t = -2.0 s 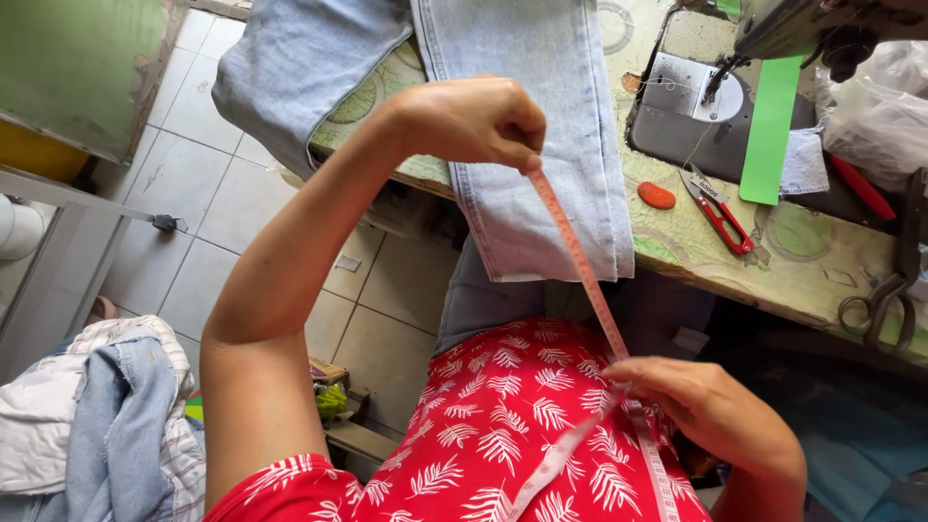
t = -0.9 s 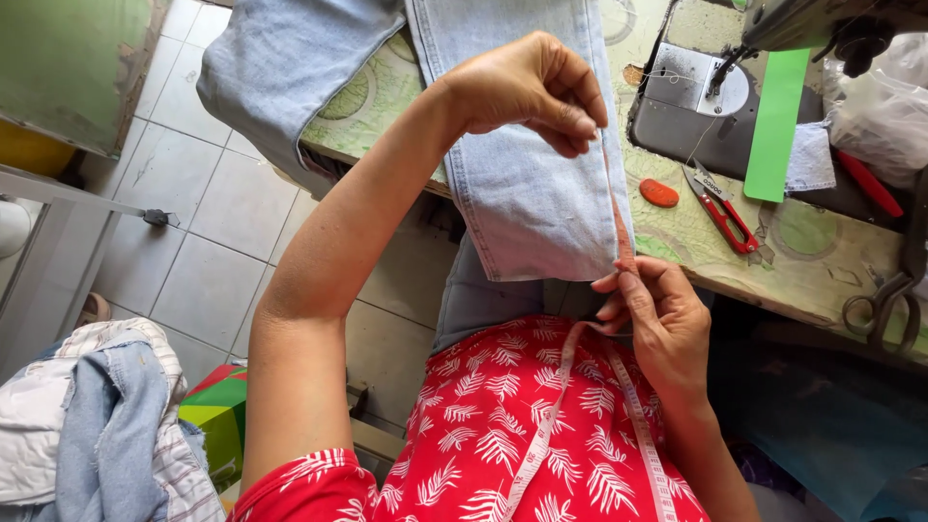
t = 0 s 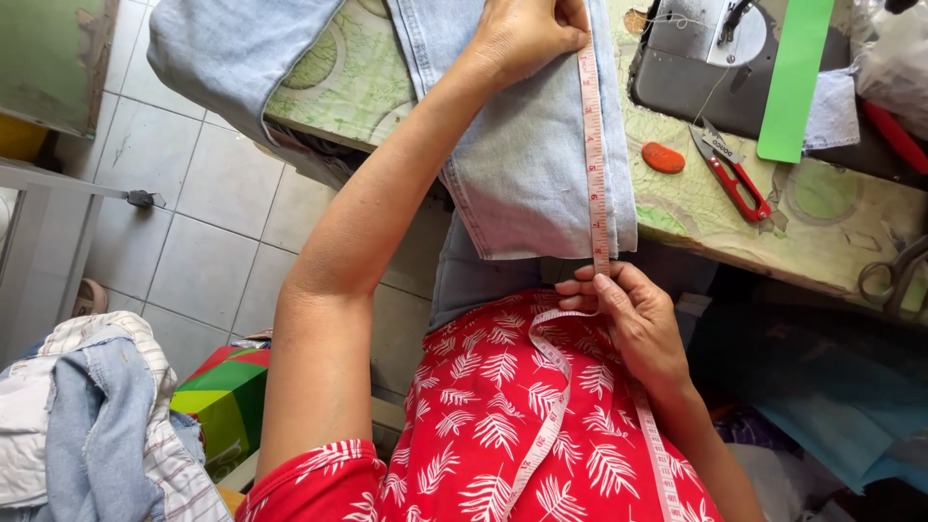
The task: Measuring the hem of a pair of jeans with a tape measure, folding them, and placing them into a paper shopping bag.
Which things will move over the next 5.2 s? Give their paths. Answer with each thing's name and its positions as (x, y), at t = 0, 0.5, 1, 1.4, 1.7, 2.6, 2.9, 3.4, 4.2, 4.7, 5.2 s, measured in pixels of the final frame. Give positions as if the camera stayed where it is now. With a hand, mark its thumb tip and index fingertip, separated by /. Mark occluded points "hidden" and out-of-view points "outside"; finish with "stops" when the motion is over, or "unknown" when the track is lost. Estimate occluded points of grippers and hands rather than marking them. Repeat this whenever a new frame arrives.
pink tape measure: (599, 232) (600, 230) (592, 226) (559, 235) (541, 270) (521, 346) (513, 342) (596, 292) (568, 255) (645, 193) (663, 146)
light blue jeans: (450, 36) (450, 36) (450, 36) (457, 1) outside outside stops
left hand: (585, 41)/(585, 39) (584, 42)/(583, 39) (582, 45)/(587, 28) (557, 51)/(568, 16) (567, 30)/(569, 9) (601, 130)/(627, 68) (581, 150)/(581, 84) (581, 210)/(609, 232) (579, 114)/(577, 121) (518, 50)/(532, 45) (534, 32)/(549, 35)
right hand: (599, 279)/(579, 278) (600, 278)/(581, 276) (594, 280)/(576, 276) (582, 299)/(572, 291) (594, 308)/(584, 295) (565, 310)/(539, 292) (533, 295)/(499, 280) (619, 331)/(591, 281) (610, 142)/(600, 104) (611, 49)/(613, 48) (608, 29)/(604, 22)

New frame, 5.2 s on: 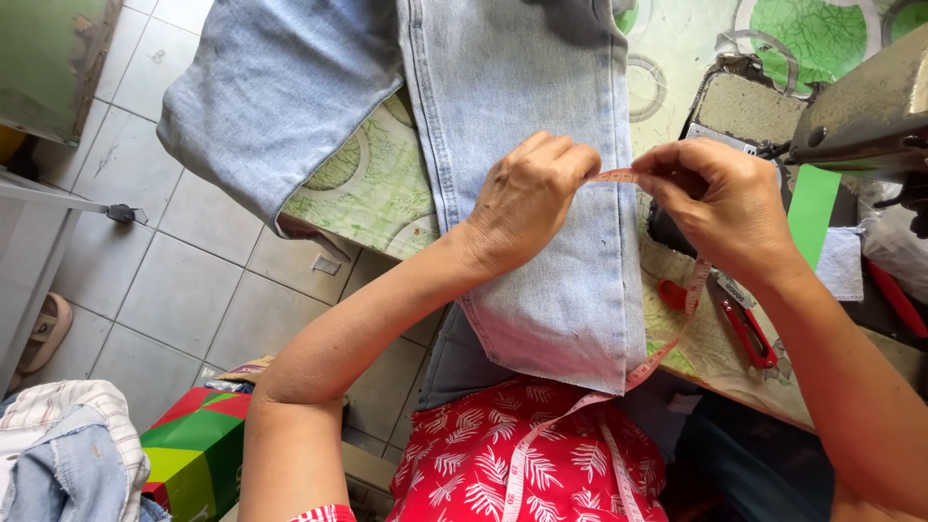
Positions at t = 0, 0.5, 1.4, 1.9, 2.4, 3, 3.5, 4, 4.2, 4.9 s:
pink tape measure: (690, 304) (674, 311) (674, 315) (672, 312) (672, 315) (671, 317) (683, 286) (680, 264) (663, 298) (656, 303)
orange tailor's chalk: (674, 296) (674, 296) (674, 296) (674, 296) (674, 296) (674, 296) (678, 295) (736, 239) (605, 162) (535, 161)
left hand: (568, 168)/(583, 176) (568, 192)/(583, 175) (604, 241)/(582, 170) (610, 244)/(586, 173) stops
right hand: (642, 179)/(639, 172) (662, 153)/(640, 165) (645, 161)/(629, 163) (649, 154)/(632, 164) (649, 156)/(630, 163) (649, 160)/(631, 164) (691, 315)/(698, 283) (732, 246)/(745, 236) (601, 176)/(617, 158) (543, 157)/(536, 155)

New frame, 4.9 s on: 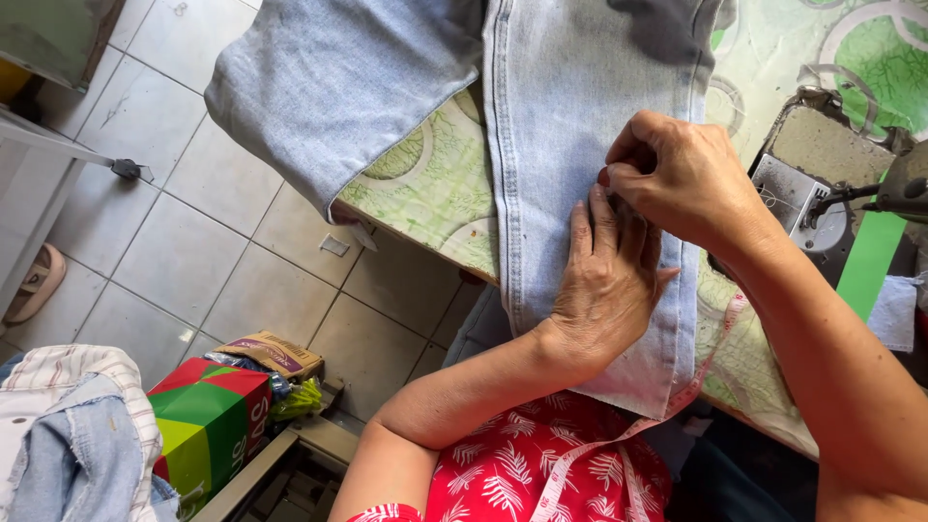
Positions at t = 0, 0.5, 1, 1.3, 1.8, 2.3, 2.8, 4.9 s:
pink tape measure: (718, 341) (728, 330) (714, 368) (695, 399) (679, 420) (693, 371) (692, 377) hidden
light blue jeans: (551, 87) (551, 87) (551, 87) (551, 87) (564, 29) outside outside outside
orange tailor's chalk: (605, 178) (659, 184) (714, 189) (744, 198) (674, 235) (696, 182) (710, 189) hidden
left hand: (676, 268)/(650, 194) (667, 259)/(651, 195) (625, 243)/(642, 203) (596, 234)/(614, 177) (612, 180)/(616, 131) (630, 122)/(633, 82) (609, 125)/(597, 99) (444, 391)/(434, 358)
right hand: (621, 178)/(612, 174) (693, 153)/(672, 155) (719, 206)/(703, 198) (727, 217)/(717, 216) (665, 254)/(660, 252) (683, 197)/(685, 202) (706, 204)/(700, 211) unknown

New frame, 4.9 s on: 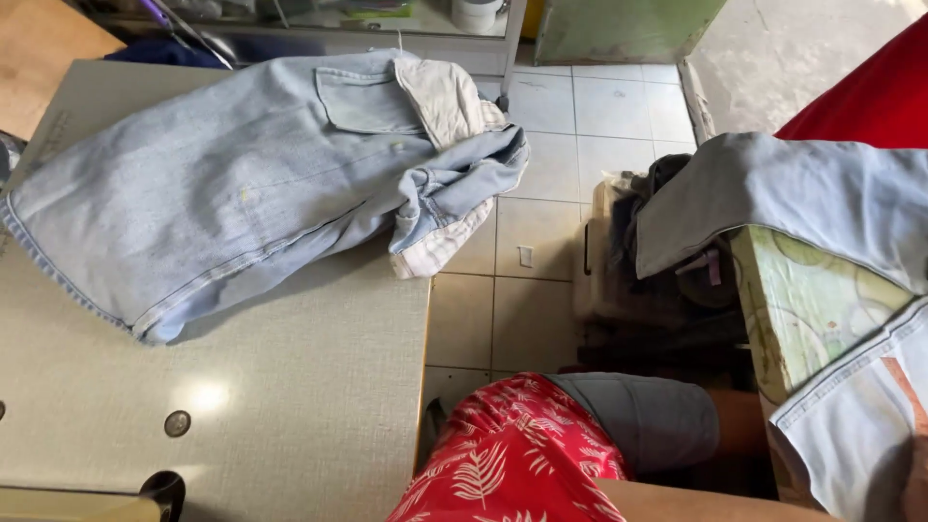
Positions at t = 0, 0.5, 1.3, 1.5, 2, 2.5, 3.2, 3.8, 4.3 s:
inside-out jeans with white pockets: (261, 181) (261, 181) (396, 165) (385, 165) (355, 209) (358, 269) (333, 292) (337, 298) (343, 335)
left hand: (734, 354)/(742, 337) (805, 517)/(825, 511) (381, 71)/(341, 50) (352, 78)/(328, 80) (326, 127)/(316, 143) (385, 162)/(318, 142) (300, 180)/(300, 167) (286, 186)/(304, 162) (459, 190)/(440, 129)

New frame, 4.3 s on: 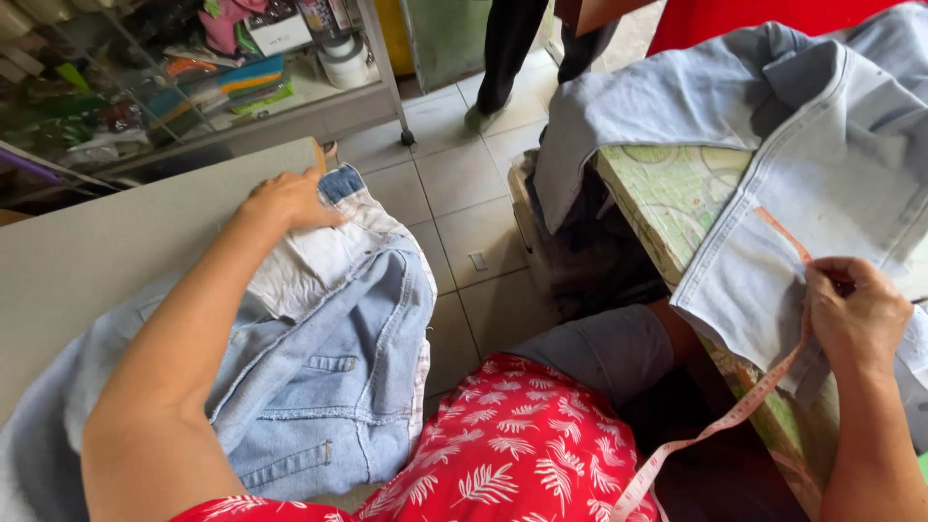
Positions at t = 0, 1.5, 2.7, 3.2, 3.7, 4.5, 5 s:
pink tape measure: (754, 399) (764, 391) (758, 393) (760, 393) (762, 390) (767, 387) (770, 389)
orange tailor's chalk: hidden (883, 244) (852, 254) stops
left hand: (348, 209)/(315, 165) (368, 215)/(339, 232) (367, 224)/(372, 224) (392, 231)/(389, 204) (387, 231)/(391, 213) (406, 233)/(391, 239) (404, 229)/(390, 237)
right hand: (816, 269)/(816, 265) (859, 271)/(867, 243) (841, 285)/(835, 260) stops

